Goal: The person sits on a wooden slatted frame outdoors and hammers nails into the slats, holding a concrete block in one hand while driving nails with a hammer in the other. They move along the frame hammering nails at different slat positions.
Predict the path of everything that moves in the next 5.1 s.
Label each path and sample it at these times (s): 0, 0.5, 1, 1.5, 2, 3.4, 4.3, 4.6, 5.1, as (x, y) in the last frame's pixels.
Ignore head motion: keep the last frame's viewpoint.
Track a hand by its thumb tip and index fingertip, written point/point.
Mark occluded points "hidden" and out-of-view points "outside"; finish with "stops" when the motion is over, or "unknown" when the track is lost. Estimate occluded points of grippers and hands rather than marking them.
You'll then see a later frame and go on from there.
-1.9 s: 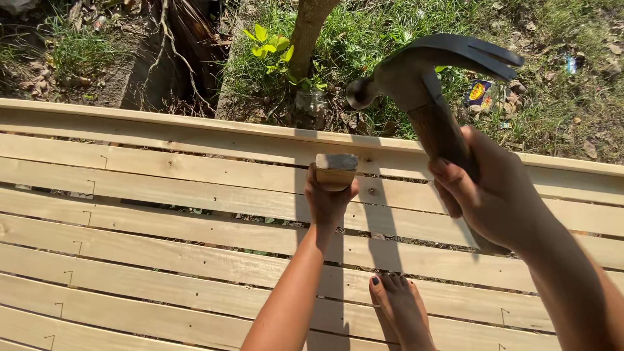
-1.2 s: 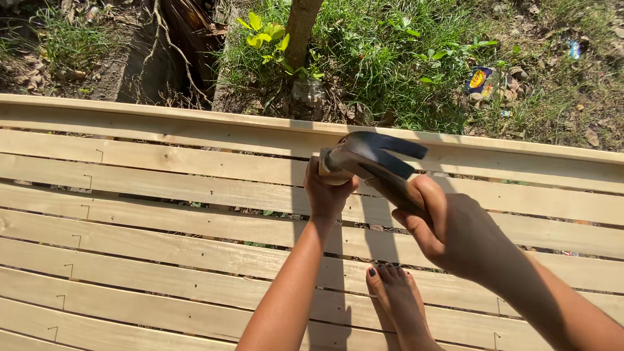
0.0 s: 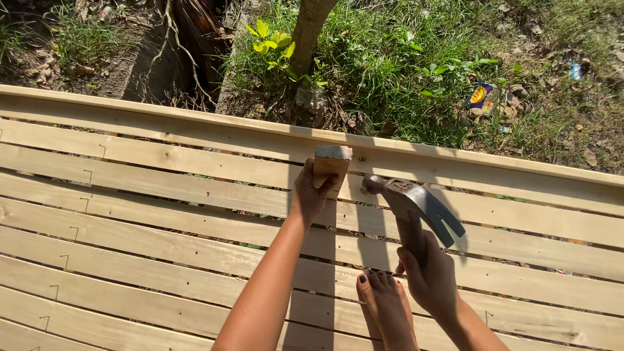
claw hammer with wooden handle: (409, 219) (381, 233) (376, 242) (398, 224) (405, 206) (392, 226) (375, 201) (401, 211) (373, 236)
wooden block with grey concrete-like end: (331, 166) (315, 182) (311, 202) (314, 200) (316, 195) (316, 196) (307, 164) (305, 167) (291, 196)
left hand: (342, 172)/(326, 158) (319, 196)/(313, 180) (317, 209)/(313, 192) (323, 208)/(311, 194) (322, 199)/(311, 188) (327, 204)/(313, 193) (319, 176)/(306, 159) (317, 181)/(301, 164) (306, 204)/(292, 190)
right hand: (404, 249)/(406, 240) (383, 255)/(396, 255) (378, 261)/(392, 258) (398, 249)/(405, 252) (401, 231)/(405, 228) (387, 241)/(388, 231) (377, 216)/(389, 213) (397, 226)/(401, 237) (377, 252)/(387, 247)

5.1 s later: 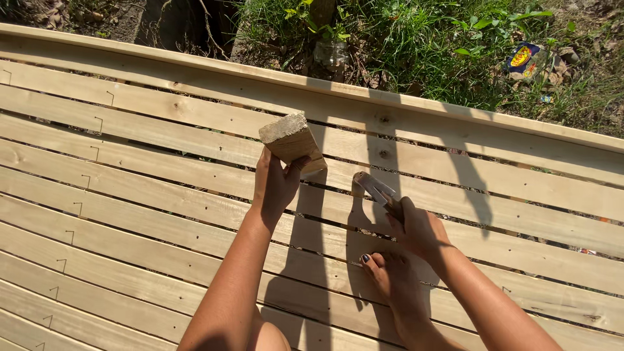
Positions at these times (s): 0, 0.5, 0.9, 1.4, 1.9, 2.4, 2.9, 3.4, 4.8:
claw hammer with wooden handle: (385, 198) (398, 217) (379, 221) (378, 224) (546, 350) outside outside (344, 320) (349, 277)
wooden block with grey concrete-like end: (292, 142) (286, 175) (291, 178) (298, 173) (410, 223) (383, 232) (270, 280) (236, 291) (271, 249)
left hand: (308, 153)/(292, 136) (304, 187)/(292, 170) (308, 196)/(293, 177) (308, 187)/(288, 164) (392, 239)/(377, 217) (379, 255)/(359, 232) (283, 294)/(261, 269) (255, 302)/(229, 278) (287, 259)/(265, 239)
right hand: (389, 217)/(400, 212) (403, 241)/(406, 222) (385, 242)/(397, 239) (384, 245)/(394, 239) outside outside outside (341, 344)/(357, 338) (338, 295)/(352, 288)

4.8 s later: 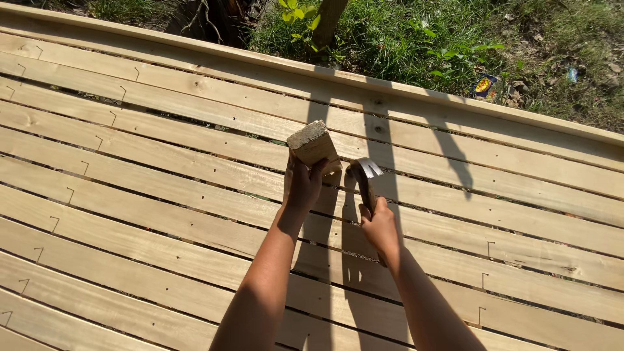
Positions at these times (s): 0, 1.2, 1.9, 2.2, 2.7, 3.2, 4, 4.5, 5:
claw hammer with wooden handle: (368, 189) (534, 333) (505, 325) (507, 326) (517, 297) outside (579, 273) (494, 272) (500, 251)
wooden block with grey concrete-like end: (313, 146) (463, 231) (455, 204) (458, 189) (468, 207) (482, 211) (479, 219) (484, 218) (471, 216)
left hand: (325, 154)/(308, 138) (469, 253)/(464, 234) (461, 221)/(471, 213) (464, 208)/(467, 192) (459, 219)/(460, 207) (479, 223)/(481, 201) (475, 232)/(471, 218) (473, 228)/(471, 216) (464, 227)/(469, 214)
right hand: (358, 204)/(369, 201) (523, 347)/outside (490, 334)/(493, 338) (492, 334)/(488, 342) (508, 311)/(507, 320) outside/(622, 299) (569, 302)/(578, 307) (487, 287)/(496, 289) (491, 272)/(497, 280)

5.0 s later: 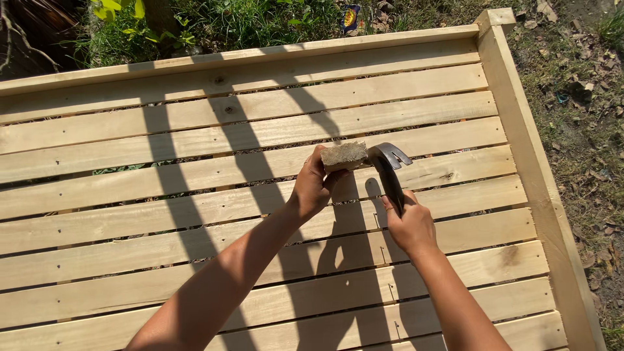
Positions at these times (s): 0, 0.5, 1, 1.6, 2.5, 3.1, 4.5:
claw hammer with wooden handle: (389, 177) (402, 180) (380, 162) (425, 73) (374, 135) (442, 214) (435, 235)
wooden block with grey concrete-like end: (344, 157) (339, 156) (285, 138) (296, 106) (300, 78) (304, 163) (324, 201)
left hand: (344, 171)/(341, 156) (345, 174)/(339, 151) (299, 151)/(280, 132) (307, 121)/(292, 103) (312, 95)/(290, 67) (316, 180)/(306, 166) (334, 216)/(326, 203)
right hand: (386, 202)/(396, 205) (396, 195)/(400, 210) (375, 177)/(388, 183) (412, 100)/(412, 112) (371, 147)/(384, 146) (430, 229)/(433, 242) (432, 261)/(426, 269)

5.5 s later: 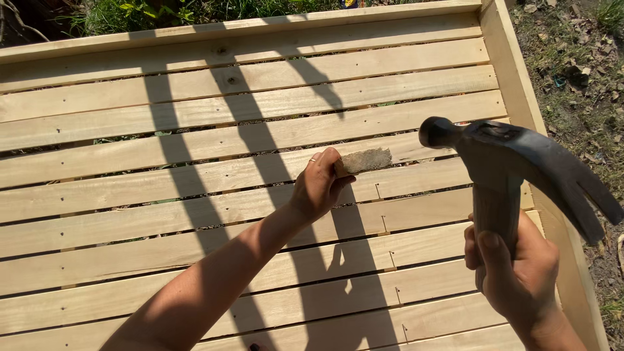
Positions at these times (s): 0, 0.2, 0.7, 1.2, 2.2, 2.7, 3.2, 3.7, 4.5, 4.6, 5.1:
claw hammer with wooden handle: (497, 195) (492, 220) (453, 221) (398, 195) (484, 203) (551, 229) (484, 234) (461, 249) (439, 235) (410, 239) (453, 187)
wooden block with grey concrete-like end: (363, 162) (356, 166) (353, 169) (364, 153) (368, 202) (374, 188) (367, 203) (367, 215) (361, 208) (361, 204) (306, 162)
left hand: (352, 176)/(339, 164) (349, 178)/(337, 169) (348, 178)/(337, 170) (356, 168)/(345, 144) (360, 216)/(352, 196) (366, 206)/(352, 191) (359, 217)/(350, 201) (358, 217)/(353, 209) (356, 215)/(350, 203) (356, 214)/(350, 201) (330, 183)/(308, 165)
right hand: (486, 233)/(477, 223) (465, 254)/(465, 236) (429, 234)/(429, 226) (399, 217)/(409, 218) (489, 245)/(473, 246) (525, 274)/(509, 254) (480, 268)/(474, 268) (449, 272)/(448, 268) (432, 258)/(438, 249) (419, 258)/(432, 254) (460, 200)/(469, 215)

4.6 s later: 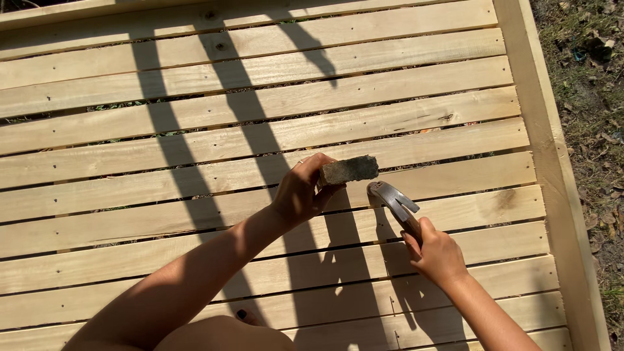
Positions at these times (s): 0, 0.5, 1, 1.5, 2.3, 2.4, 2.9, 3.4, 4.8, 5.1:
claw hammer with wooden handle: (403, 213) (448, 158) (438, 94) (550, 182) (450, 227) (463, 227) (420, 219) (401, 219) (437, 255) (454, 205)
wooden block with grey concrete-like end: (348, 172) (291, 126) (313, 225) (335, 229) (334, 236) (334, 240) (348, 273) (303, 231) (340, 227) (332, 223)
left hand: (343, 182)/(337, 168) (316, 148)/(294, 130) (331, 240)/(311, 222) (337, 246)/(328, 233) (338, 242)/(324, 229) (340, 246)/(323, 238) (343, 264)/(333, 260) (326, 242)/(313, 231) (343, 233)/(331, 221) (331, 231)/(325, 219)
right hand: (410, 232)/(424, 228) (454, 171)/(464, 187) (431, 103)/(422, 125) (550, 234)/(521, 217) (466, 266)/(470, 264) (466, 260)/(466, 263) (427, 244)/(435, 244) (410, 242)/(424, 235) (456, 286)/(445, 267) (459, 236)/(458, 242)

